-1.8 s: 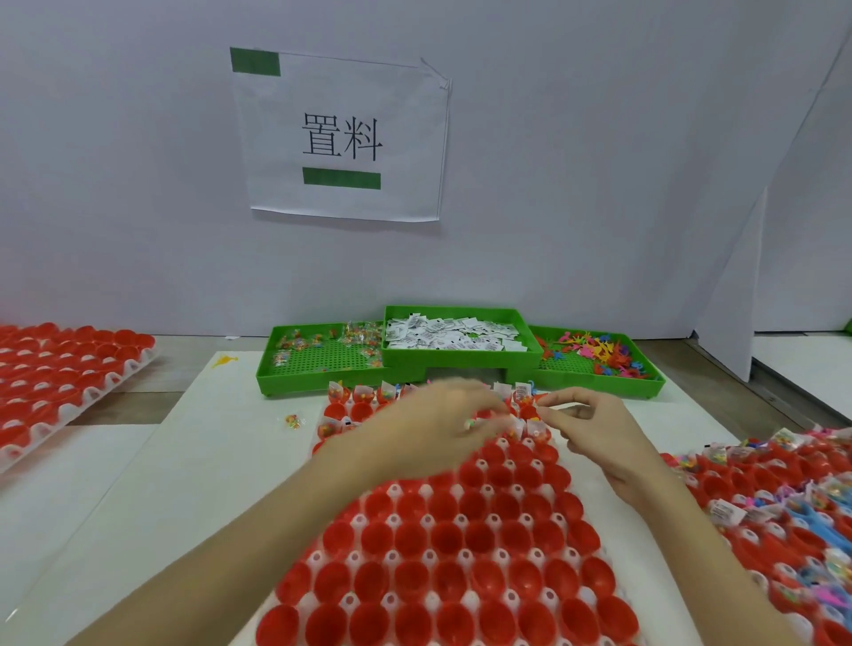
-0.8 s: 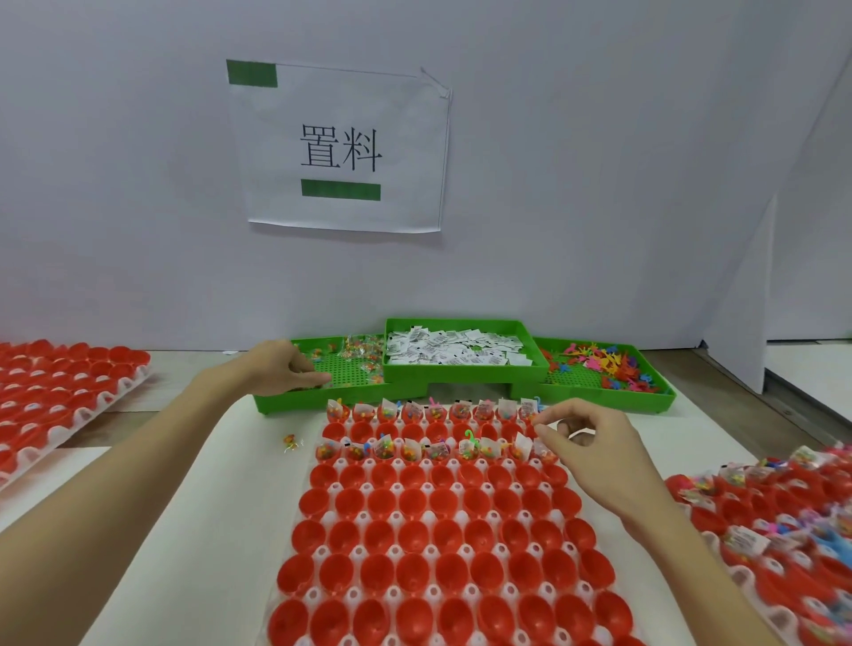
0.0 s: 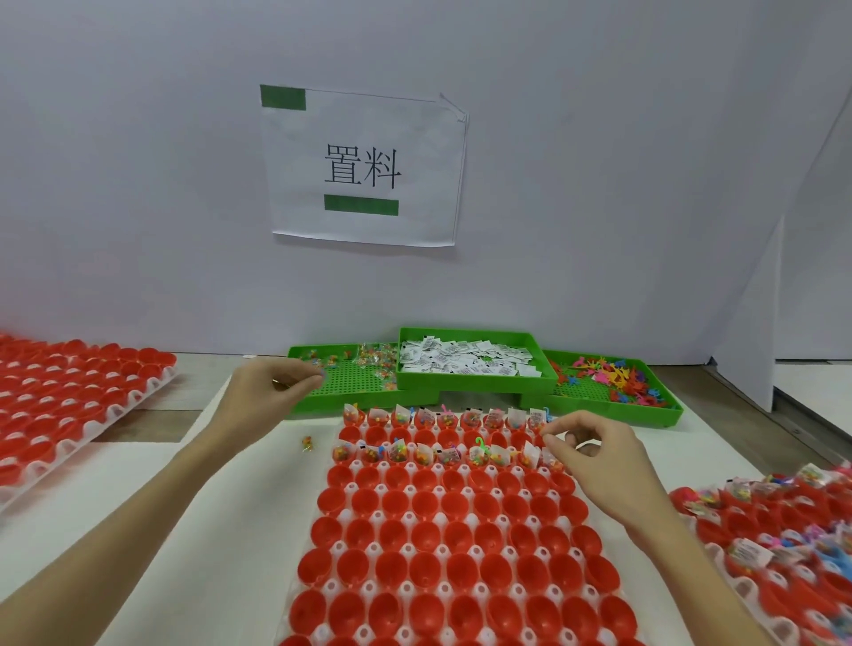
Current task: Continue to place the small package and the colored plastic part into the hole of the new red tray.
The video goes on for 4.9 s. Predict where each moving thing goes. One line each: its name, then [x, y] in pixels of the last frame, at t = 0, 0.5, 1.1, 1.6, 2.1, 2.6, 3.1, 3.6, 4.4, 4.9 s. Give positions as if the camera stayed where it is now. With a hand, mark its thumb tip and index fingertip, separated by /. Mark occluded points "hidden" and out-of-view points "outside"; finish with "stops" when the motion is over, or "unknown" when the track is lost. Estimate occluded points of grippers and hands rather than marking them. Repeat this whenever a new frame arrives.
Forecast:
small clear package with blue toy: [317, 380] [311, 453] [292, 450] [303, 452] [308, 449] [323, 448] [381, 489] [372, 486] [341, 481] [345, 482]
small white paper packet: hidden hidden hidden hidden [485, 355] [413, 405] [403, 492] [387, 487] [367, 488] [368, 488]
left hand: [321, 379]/[325, 375] [327, 451]/[326, 450] [327, 451]/[324, 454] [331, 450]/[326, 449] [332, 445]/[325, 435] [339, 448]/[343, 444] [390, 493]/[385, 480] [385, 499]/[392, 482] [371, 489]/[369, 485] [373, 489]/[369, 484]
right hand: [545, 435]/[543, 438] [529, 418]/[528, 414] [458, 367]/[479, 368] [465, 357]/[474, 357] [475, 348]/[485, 351] [406, 409]/[410, 409] [401, 498]/[398, 499] [479, 433]/[456, 427] [551, 394]/[548, 379] [561, 376]/[563, 373]

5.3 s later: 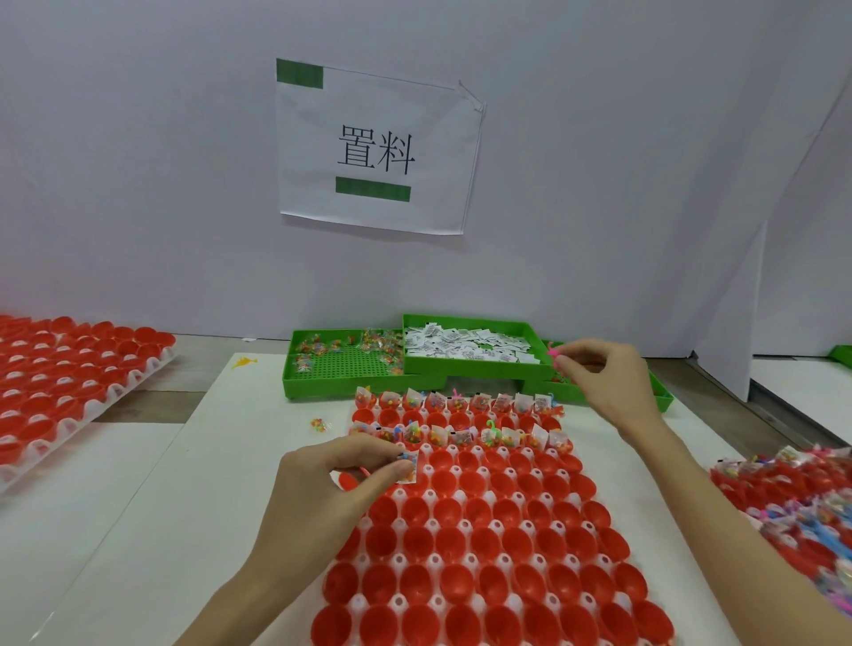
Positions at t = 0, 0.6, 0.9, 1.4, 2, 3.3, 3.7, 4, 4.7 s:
small clear package with blue toy: [406, 464] [427, 467] [416, 457] [408, 447] [349, 475] hidden [354, 476] stops
small white paper packet: [409, 470] [427, 469] [416, 461] [405, 452] [347, 478] hidden hidden hidden hidden
pink plastic part: [554, 354] [425, 456] [424, 451] [415, 438] [354, 468] hidden hidden hidden hidden
left hand: [409, 469]/[408, 455] [425, 471]/[418, 459] [418, 466]/[408, 452] [355, 438]/[326, 477] [343, 510]/[316, 537] [353, 507]/[321, 525] [359, 485]/[322, 520] [328, 419]/[319, 467] [308, 365]/[311, 362]
right hand: [557, 360]/[552, 352] [431, 466]/[422, 453] [428, 460]/[417, 453] [409, 451]/[408, 447] [349, 476]/[349, 470] [333, 464]/[344, 473] [401, 392]/[396, 426] [508, 394]/[489, 422] [522, 394]/[515, 426]

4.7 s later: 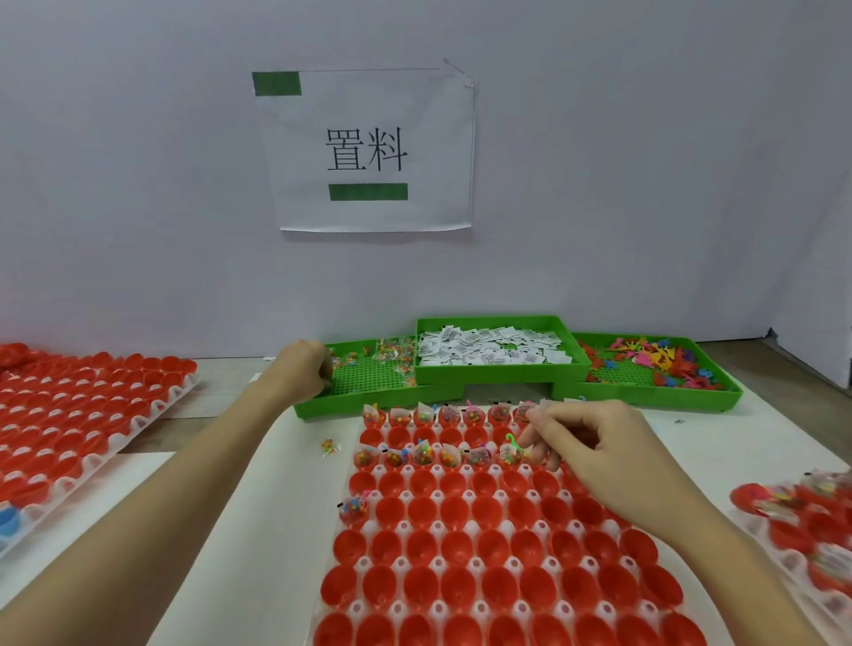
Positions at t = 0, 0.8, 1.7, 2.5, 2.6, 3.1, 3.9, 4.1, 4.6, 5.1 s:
small clear package with green toy: hidden [351, 465] [361, 464] [382, 493] [389, 504] [413, 533] [387, 529] [385, 517] [387, 522] [385, 526]
small white paper packet: hidden hidden hidden [445, 413] [427, 465] [417, 530] [391, 526] [390, 513] [391, 521] [390, 528]
red plastic part: hidden hidden hidden hidden hidden hidden hidden hidden [596, 351] [528, 390]
left hand: [320, 382]/[324, 378] [318, 473]/[342, 474] [334, 496]/[353, 466] [369, 507]/[369, 474] [378, 515]/[382, 485] [403, 544]/[414, 508] [396, 542]/[375, 532] [386, 542]/[380, 508] [392, 540]/[392, 518] [387, 545]/[384, 527]
right hand: [531, 410]/[524, 448] [524, 407]/[510, 439] [485, 355]/[492, 352] [446, 416]/[436, 421] [423, 467]/[416, 476] [414, 525]/[407, 523] [633, 374]/[589, 343] [611, 369]/[586, 351] [600, 365]/[598, 360] [523, 389]/[523, 375]

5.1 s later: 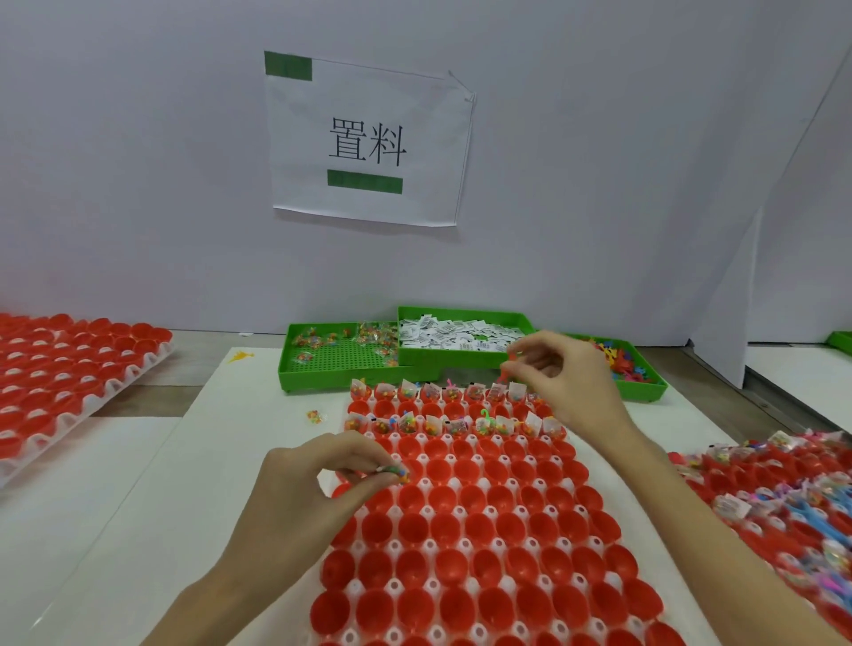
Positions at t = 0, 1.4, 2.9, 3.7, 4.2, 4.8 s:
small clear package with green toy: [394, 470] [372, 463] stops
small white paper packet: [398, 472] [375, 460] hidden hidden hidden hidden
left hand: [395, 486]/[395, 469] [381, 506]/[392, 507] [382, 508]/[391, 508] [328, 376]/[331, 385] [321, 360]/[309, 351] [340, 407]/[358, 397]
right hand: [505, 367]/[504, 355] [377, 464]/[378, 452] [378, 475]/[383, 461] [521, 386]/[500, 397] [517, 389]/[503, 404] [520, 387]/[506, 395]

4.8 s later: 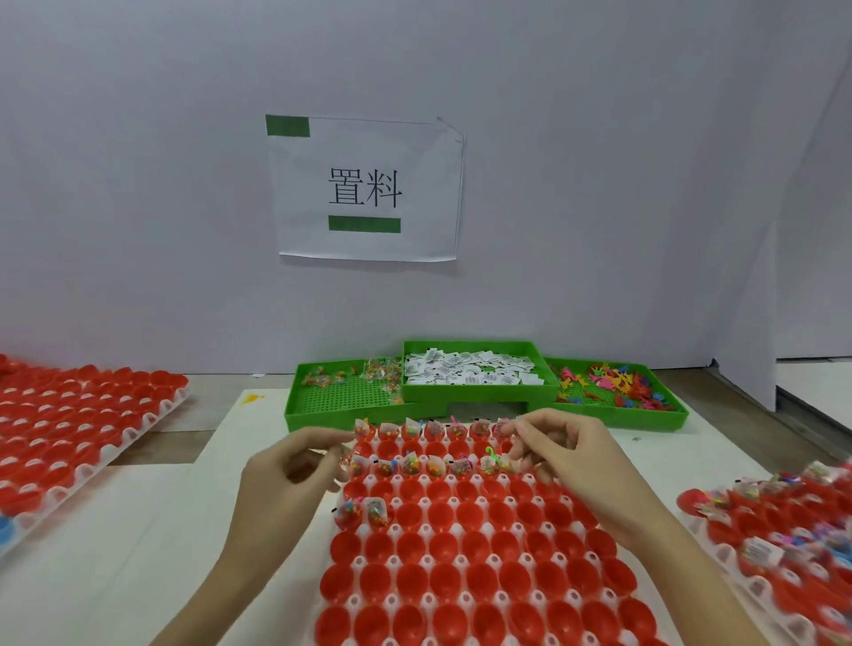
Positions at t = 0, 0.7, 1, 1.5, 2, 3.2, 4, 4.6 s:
small clear package with orange toy: [346, 457] [333, 464] [337, 462] [340, 458] [399, 500] [381, 494] [387, 500] [393, 511]
small white paper packet: hidden hidden hidden [474, 358] [396, 482] [376, 487] [385, 495] [391, 508]
blue plastic part: hidden hidden hidden hidden hidden hidden [572, 364] [401, 501]
left hand: [337, 452]/[352, 442] [327, 464]/[335, 451] [332, 466]/[338, 448] [337, 463]/[336, 442] [389, 509]/[387, 492] [376, 508]/[379, 488] [378, 512]/[381, 495] [395, 519]/[391, 500]
right hand: [519, 426]/[504, 434] [464, 380]/[475, 373] [463, 378]/[476, 372] [466, 355]/[472, 356] [398, 497]/[403, 482] [575, 398]/[566, 391] [577, 356]/[577, 359] [409, 498]/[398, 500]

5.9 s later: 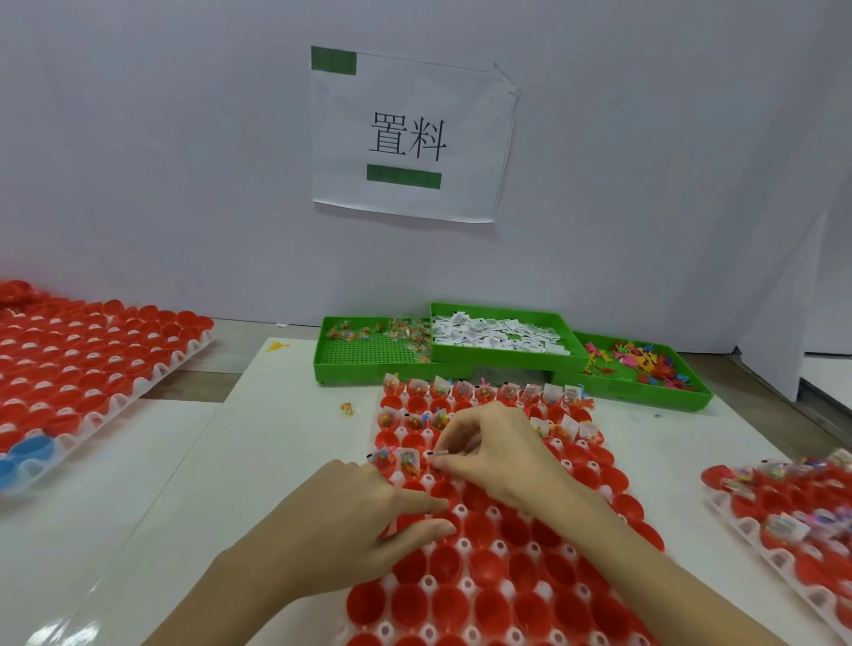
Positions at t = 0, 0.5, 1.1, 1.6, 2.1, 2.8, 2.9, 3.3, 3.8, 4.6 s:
small clear package: hidden hidden hidden hidden hidden hidden hidden [404, 368] [408, 415] [403, 403]
left hand: [458, 519]/[464, 500] [454, 521]/[467, 499] [454, 517]/[464, 505] [451, 495]/[453, 500] [378, 331]/[374, 337] [346, 332]/[345, 332] [342, 331]/[342, 328] [404, 373]/[404, 364] [401, 419]/[400, 412] [399, 410]/[398, 403]
right hand: [429, 458]/[435, 455] [449, 464]/[442, 461] [442, 458]/[438, 454] [552, 389]/[535, 397] [564, 390]/[549, 399] [564, 394]/[548, 401] [562, 396]/[547, 402] [566, 395]/[550, 402] [554, 362]/[540, 357] [550, 348]/[546, 348]

